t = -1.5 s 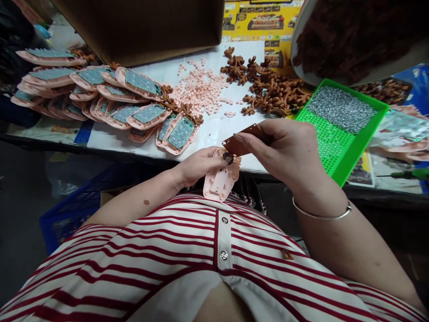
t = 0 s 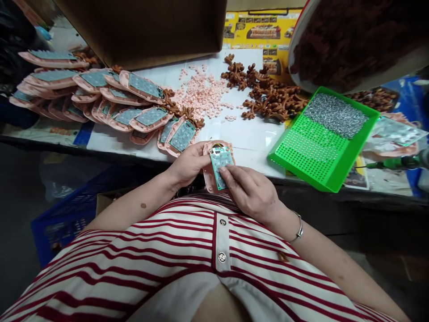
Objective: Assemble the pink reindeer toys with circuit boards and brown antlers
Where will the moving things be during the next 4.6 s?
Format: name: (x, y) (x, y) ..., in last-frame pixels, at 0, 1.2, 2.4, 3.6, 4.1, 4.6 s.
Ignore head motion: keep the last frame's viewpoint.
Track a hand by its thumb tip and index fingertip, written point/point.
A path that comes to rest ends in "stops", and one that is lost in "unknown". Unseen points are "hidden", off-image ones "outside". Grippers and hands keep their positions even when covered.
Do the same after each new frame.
pink plastic toy shell: (217, 166) (217, 170) (229, 134) (221, 146) (221, 145) (253, 155)
green circuit board with gray keypad: (223, 166) (218, 171) (229, 134) (221, 146) (221, 145) (253, 155)
left hand: (229, 159)/(229, 150) (226, 164)/(229, 158) (250, 141)/(247, 126) (233, 147)/(231, 138) (235, 146)/(230, 138) (271, 157)/(264, 146)
right hand: (228, 181)/(220, 170) (208, 192)/(215, 171) (221, 150)/(229, 127) (227, 161)/(225, 146) (237, 170)/(238, 154) unknown

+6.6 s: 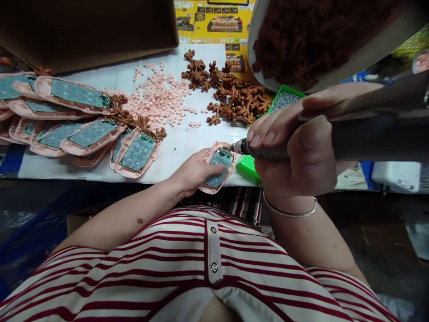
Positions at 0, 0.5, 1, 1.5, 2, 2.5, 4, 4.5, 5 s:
pink plastic toy shell: (218, 168) (218, 168) (218, 168) (218, 166) (217, 165) (216, 161) (216, 162) (206, 160) (181, 158)
green circuit board with gray keypad: (218, 168) (218, 168) (218, 168) (218, 166) (217, 165) (216, 161) (216, 162) (206, 160) (181, 158)
gray electric screwdriver: hidden hidden (358, 129) (392, 126) (380, 116) (376, 131) hidden outside outside
left hand: (234, 169)/(228, 158) (231, 170)/(227, 159) (231, 171)/(229, 161) (232, 168)/(228, 159) (233, 165)/(228, 156) (231, 161)/(224, 151) (229, 163)/(227, 154) (215, 159)/(213, 151) (193, 158)/(189, 144)

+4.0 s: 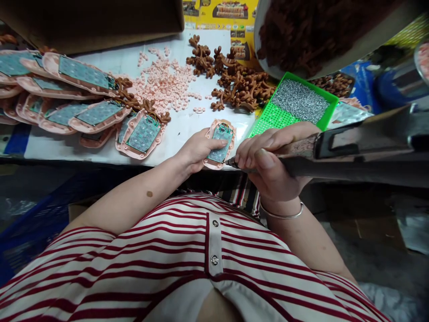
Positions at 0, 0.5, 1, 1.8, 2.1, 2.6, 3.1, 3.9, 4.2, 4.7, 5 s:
pink plastic toy shell: (219, 145) (210, 142) (186, 139) (187, 141) (189, 146) (185, 148) (187, 150) (189, 154) (192, 153) (169, 137) (160, 127)
green circuit board with gray keypad: (219, 145) (210, 142) (186, 139) (188, 142) (190, 146) (186, 148) (188, 151) (190, 154) (193, 153) (171, 136) (162, 125)
gray electric screwdriver: hidden outside (413, 190) (366, 193) stops
brown plastic antler: hidden hidden hidden (217, 99) (213, 108) (202, 115) (208, 117) (203, 126) (208, 126) (178, 108) (164, 105)
left hand: (232, 145)/(231, 138) (220, 140)/(217, 134) (199, 137)/(194, 127) (199, 139)/(201, 128) (202, 146)/(206, 135) (199, 147)/(204, 138) (202, 152)/(207, 143) (202, 158)/(206, 149) (204, 157)/(206, 146) (171, 146)/(164, 124) (163, 133)/(153, 118)

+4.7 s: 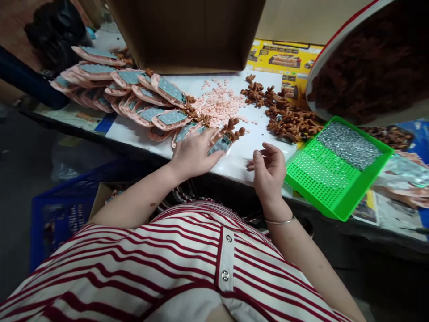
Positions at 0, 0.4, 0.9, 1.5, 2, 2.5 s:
pink plastic toy shell: (219, 146) (210, 136) (208, 144) stops
green circuit board with gray keypad: (220, 145) (212, 134) (210, 141) stops
brown plastic antler: (232, 124) (218, 119) (216, 125) (216, 121) stops
left hand: (219, 153)/(217, 134) (212, 141)/(207, 127) (223, 163)/(221, 144) (183, 190)/(186, 187) (184, 189)/(185, 189) (171, 190)/(173, 190)
right hand: (255, 152)/(261, 147) (252, 157)/(254, 150) (249, 163)/(251, 156) (241, 222)/(237, 216) (299, 240)/(297, 238) (253, 181)/(249, 175)

